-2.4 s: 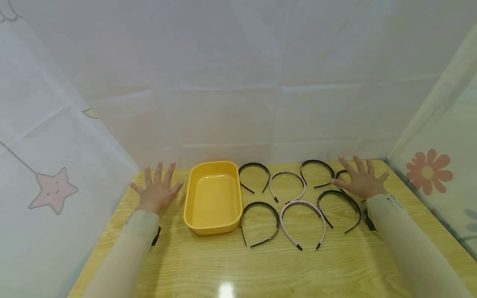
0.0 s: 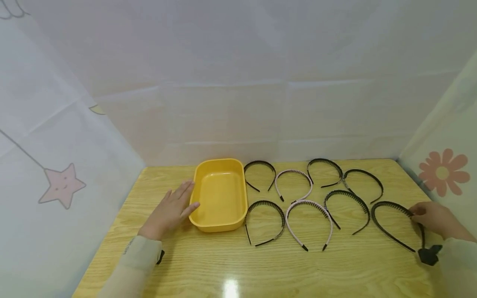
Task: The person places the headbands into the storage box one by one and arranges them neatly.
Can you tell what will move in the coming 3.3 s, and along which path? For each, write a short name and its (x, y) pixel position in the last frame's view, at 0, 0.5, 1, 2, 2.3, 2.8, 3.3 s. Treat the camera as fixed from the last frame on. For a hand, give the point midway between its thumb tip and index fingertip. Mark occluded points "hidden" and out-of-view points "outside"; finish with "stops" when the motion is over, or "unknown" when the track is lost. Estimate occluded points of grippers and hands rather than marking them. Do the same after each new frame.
black toothed headband: hidden hidden hidden (348, 183) (333, 180) (312, 178) (286, 177)

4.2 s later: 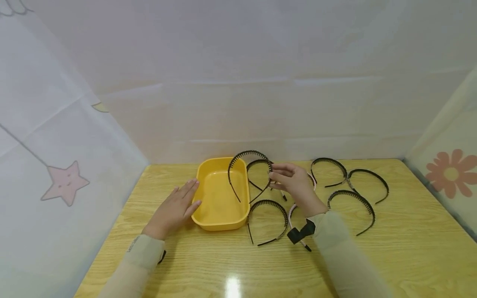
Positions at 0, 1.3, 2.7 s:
black toothed headband: hidden (221, 190) (226, 203)

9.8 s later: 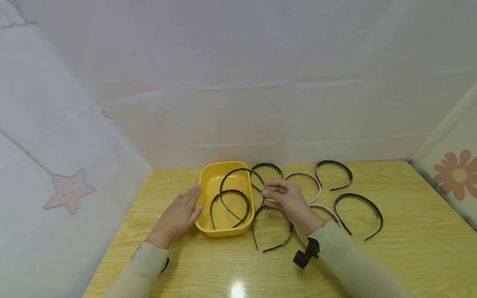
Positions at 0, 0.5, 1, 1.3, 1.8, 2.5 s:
black toothed headband: hidden (232, 192) (220, 199) (218, 203) (218, 205) (223, 206)

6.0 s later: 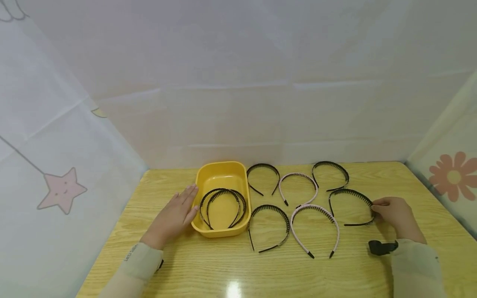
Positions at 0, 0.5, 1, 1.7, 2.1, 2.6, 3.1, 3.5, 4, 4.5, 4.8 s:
black toothed headband: (353, 210) (353, 205) (353, 193) (338, 185) (327, 183) (314, 184) (297, 189) (284, 193) (263, 188) (245, 186) (238, 186)

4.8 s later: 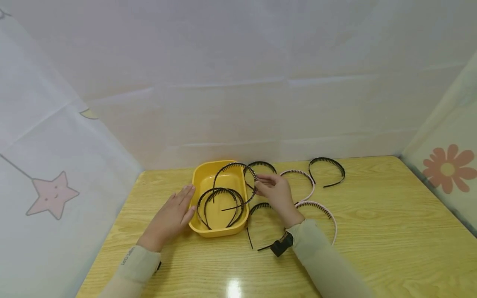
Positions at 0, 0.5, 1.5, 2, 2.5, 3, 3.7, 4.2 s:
black toothed headband: (235, 185) (225, 187) (223, 192) stops
right hand: (249, 179) (237, 179) (229, 181) (230, 183) (240, 182) (269, 170) (315, 162) (334, 166)

